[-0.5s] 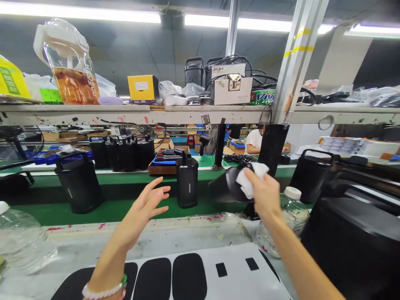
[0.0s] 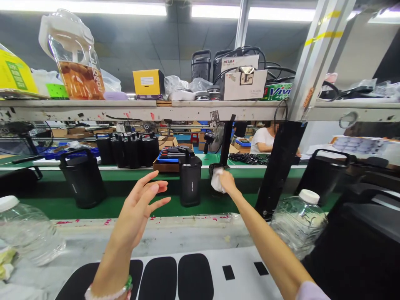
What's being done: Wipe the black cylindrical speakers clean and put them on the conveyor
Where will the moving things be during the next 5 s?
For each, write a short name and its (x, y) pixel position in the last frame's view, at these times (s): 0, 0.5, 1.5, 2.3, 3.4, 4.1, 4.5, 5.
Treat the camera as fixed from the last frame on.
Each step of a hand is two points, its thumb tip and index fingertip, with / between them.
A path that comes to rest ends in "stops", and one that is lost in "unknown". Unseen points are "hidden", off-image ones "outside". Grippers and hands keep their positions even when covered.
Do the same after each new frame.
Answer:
black cylindrical speaker: (217, 179) (206, 184) stops
black cylindrical speaker: (190, 179) (185, 181) (200, 206) (223, 212) (219, 208) (219, 209) (223, 210) (222, 220)
white cloth: (217, 180) (194, 159) (261, 254) stops
black adhesive pad with cutout: hidden hidden outside outside outside outside outside (261, 202)
left hand: (157, 183)/(158, 173) (180, 191)/(192, 197) (206, 207)/(181, 180) (230, 239)/(197, 186) (226, 230)/(194, 185) (228, 236)/(196, 184) (233, 243)/(194, 177) (233, 252)/(204, 181)
right hand: (212, 169)/(215, 167) (195, 147)/(196, 148) outside outside outside outside (289, 293)/(307, 291) (272, 204)/(274, 201)

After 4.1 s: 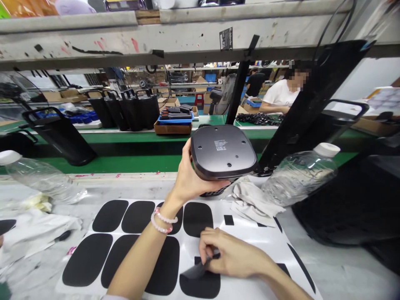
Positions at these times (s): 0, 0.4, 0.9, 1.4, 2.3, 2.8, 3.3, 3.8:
black cylindrical speaker: (221, 158) (224, 160) (222, 170) (239, 178) (246, 185) (250, 189) stops
black adhesive pad with cutout: (200, 277) (271, 238) (280, 144) (348, 133) (283, 176) (289, 180) (285, 181) (282, 181)
left hand: (228, 184)/(196, 137) (232, 189)/(193, 126) (231, 197)/(205, 130) (229, 204)/(215, 137) (234, 217)/(226, 138) (235, 220)/(231, 141) stops
right hand: (213, 267)/(206, 265) (285, 228)/(303, 227) (292, 148)/(291, 148) (379, 140)/(374, 136) (299, 173)/(292, 173) (303, 178)/(296, 180) (300, 182)/(294, 180) (297, 181)/(292, 180)

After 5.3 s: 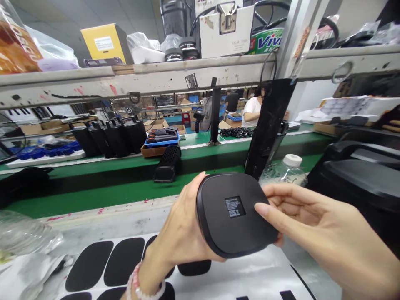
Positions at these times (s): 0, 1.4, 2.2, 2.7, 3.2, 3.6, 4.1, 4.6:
black cylindrical speaker: (231, 216) (175, 191) (191, 190) (193, 192) (195, 194) (193, 191) stops
white cloth: (257, 226) (257, 226) (232, 205) hidden (180, 169) (225, 167) (194, 157) (195, 156)
black adhesive pad with cutout: (238, 211) (153, 160) (179, 167) (180, 171) (182, 175) (182, 168) (184, 172) (185, 173)
left hand: (226, 256)/(205, 171) (162, 185)/(137, 153) (198, 194)/(166, 162) unknown
right hand: (253, 202)/(254, 194) (194, 227)/(194, 176) (239, 208)/(240, 216) (174, 209)/(160, 189) (204, 171)/(191, 160) (235, 151)/(221, 152) (199, 186)/(196, 146) (199, 184)/(196, 145)

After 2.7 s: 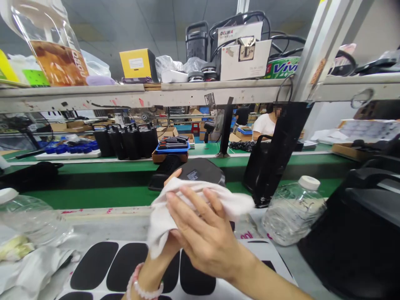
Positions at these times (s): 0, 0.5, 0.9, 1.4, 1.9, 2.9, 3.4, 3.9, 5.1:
white cloth: (191, 207) (207, 180) (241, 181) (219, 170) (219, 169) (217, 168) (217, 168) (216, 168) (214, 170)
right hand: (189, 216)/(177, 195) (220, 183)/(206, 170) (250, 166)/(234, 165) (214, 196)/(211, 158) (214, 195)/(211, 157) (214, 194)/(208, 156) (213, 193)/(207, 157) (213, 193)/(207, 156) (216, 194)/(210, 158)

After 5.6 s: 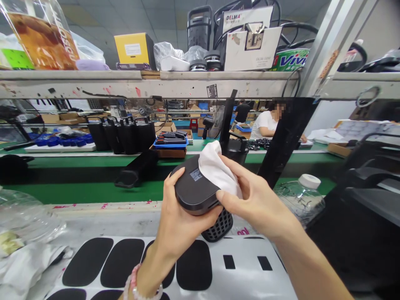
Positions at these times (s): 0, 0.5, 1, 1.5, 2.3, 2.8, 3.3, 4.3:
black cylindrical speaker: (204, 198) (201, 196) (185, 196) (197, 199) (195, 221) (198, 222) (206, 225) (214, 223)
white cloth: (218, 168) (218, 164) (221, 223) (245, 196) (231, 208) (227, 205) (247, 197) (290, 179)
black adhesive pad with cutout: (198, 179) (192, 171) (159, 169) hidden hidden hidden hidden hidden
left hand: (217, 206)/(182, 171) (205, 195)/(177, 166) (170, 175)/(154, 170) (165, 172)/(172, 184) (161, 209)/(160, 197) (163, 211)/(163, 197) (164, 229)/(165, 200) (181, 245)/(180, 211)
right hand: (215, 191)/(212, 153) (215, 179)/(203, 169) (219, 204)/(210, 205) (240, 193)/(239, 186) (232, 221)/(224, 209) (233, 213)/(223, 198) unknown

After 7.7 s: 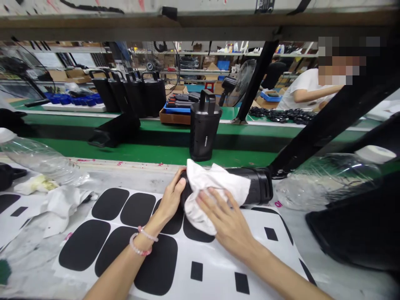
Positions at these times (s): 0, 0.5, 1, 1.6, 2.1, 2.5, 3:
black cylindrical speaker: (227, 187) (225, 188) (226, 192) (234, 193) (236, 193) (232, 201) (243, 209)
white cloth: (212, 191) (203, 187) (206, 190) (211, 193) (215, 189) (272, 192) (227, 201)
left hand: (183, 175)/(188, 167) (183, 176)/(186, 167) (192, 194)/(189, 171) (202, 221)/(200, 179) (203, 217)/(198, 175) (198, 222)/(196, 173) (203, 228)/(198, 177)
right hand: (221, 209)/(201, 193) (201, 207)/(189, 184) unknown

